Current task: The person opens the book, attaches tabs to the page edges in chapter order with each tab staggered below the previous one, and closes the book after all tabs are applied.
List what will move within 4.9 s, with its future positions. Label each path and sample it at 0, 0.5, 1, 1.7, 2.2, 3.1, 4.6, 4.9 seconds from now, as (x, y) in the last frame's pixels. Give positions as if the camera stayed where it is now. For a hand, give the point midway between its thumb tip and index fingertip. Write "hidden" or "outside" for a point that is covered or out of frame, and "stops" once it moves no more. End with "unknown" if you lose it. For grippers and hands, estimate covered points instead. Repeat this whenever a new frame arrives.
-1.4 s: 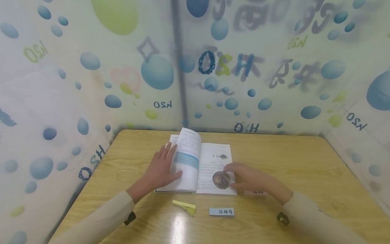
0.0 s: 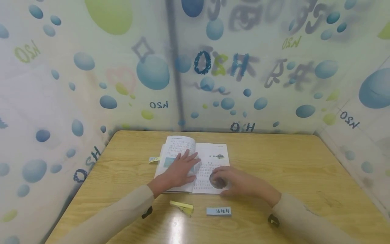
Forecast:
left hand: (195, 169) (192, 169) (191, 169) (193, 159) (192, 160) (195, 153) (192, 177) (192, 177)

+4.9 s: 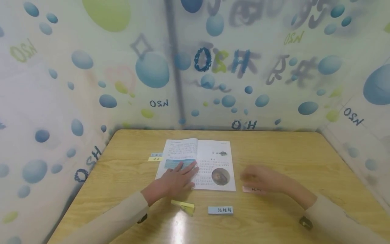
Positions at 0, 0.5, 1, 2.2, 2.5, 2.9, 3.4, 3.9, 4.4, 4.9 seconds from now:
pink sticky tab pad: (254, 189) (254, 189) (254, 188) (236, 170) (229, 168) (220, 166) (213, 165) (213, 167) (210, 169) (211, 169)
right hand: (240, 181) (250, 192) (251, 191) (233, 174) (226, 171) (216, 170) (210, 170) (209, 172) stops

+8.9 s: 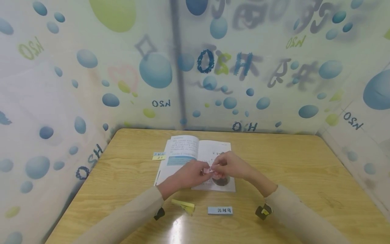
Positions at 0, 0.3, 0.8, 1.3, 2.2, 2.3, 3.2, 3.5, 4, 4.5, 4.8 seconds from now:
pink sticky tab pad: (210, 171) (209, 171) (209, 173) (209, 173) (209, 171) (209, 171) (209, 171) (209, 171) (209, 172) (203, 175) (200, 180)
single pink sticky tab: hidden hidden hidden hidden hidden hidden hidden hidden (212, 166) (227, 159) (230, 162)
left hand: (209, 175) (208, 175) (206, 178) (207, 177) (208, 176) (208, 176) (207, 176) (208, 176) (205, 176) (200, 178) (197, 183)
right hand: (209, 171) (209, 171) (211, 174) (210, 173) (206, 172) (206, 171) (208, 170) (209, 169) (211, 167) (230, 161) (234, 164)

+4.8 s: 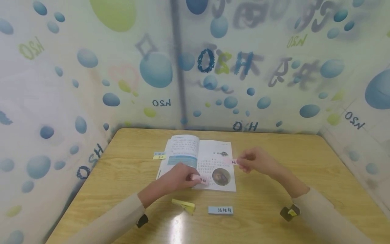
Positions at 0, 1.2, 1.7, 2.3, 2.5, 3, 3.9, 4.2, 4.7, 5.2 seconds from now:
pink sticky tab pad: (200, 180) (203, 194) (203, 200) stops
single pink sticky tab: (230, 161) (232, 170) (232, 168) (235, 166) (236, 165) (236, 162) (232, 158) (231, 158) (229, 157) (233, 161)
left hand: (197, 183) (198, 199) (193, 192) (194, 176) stops

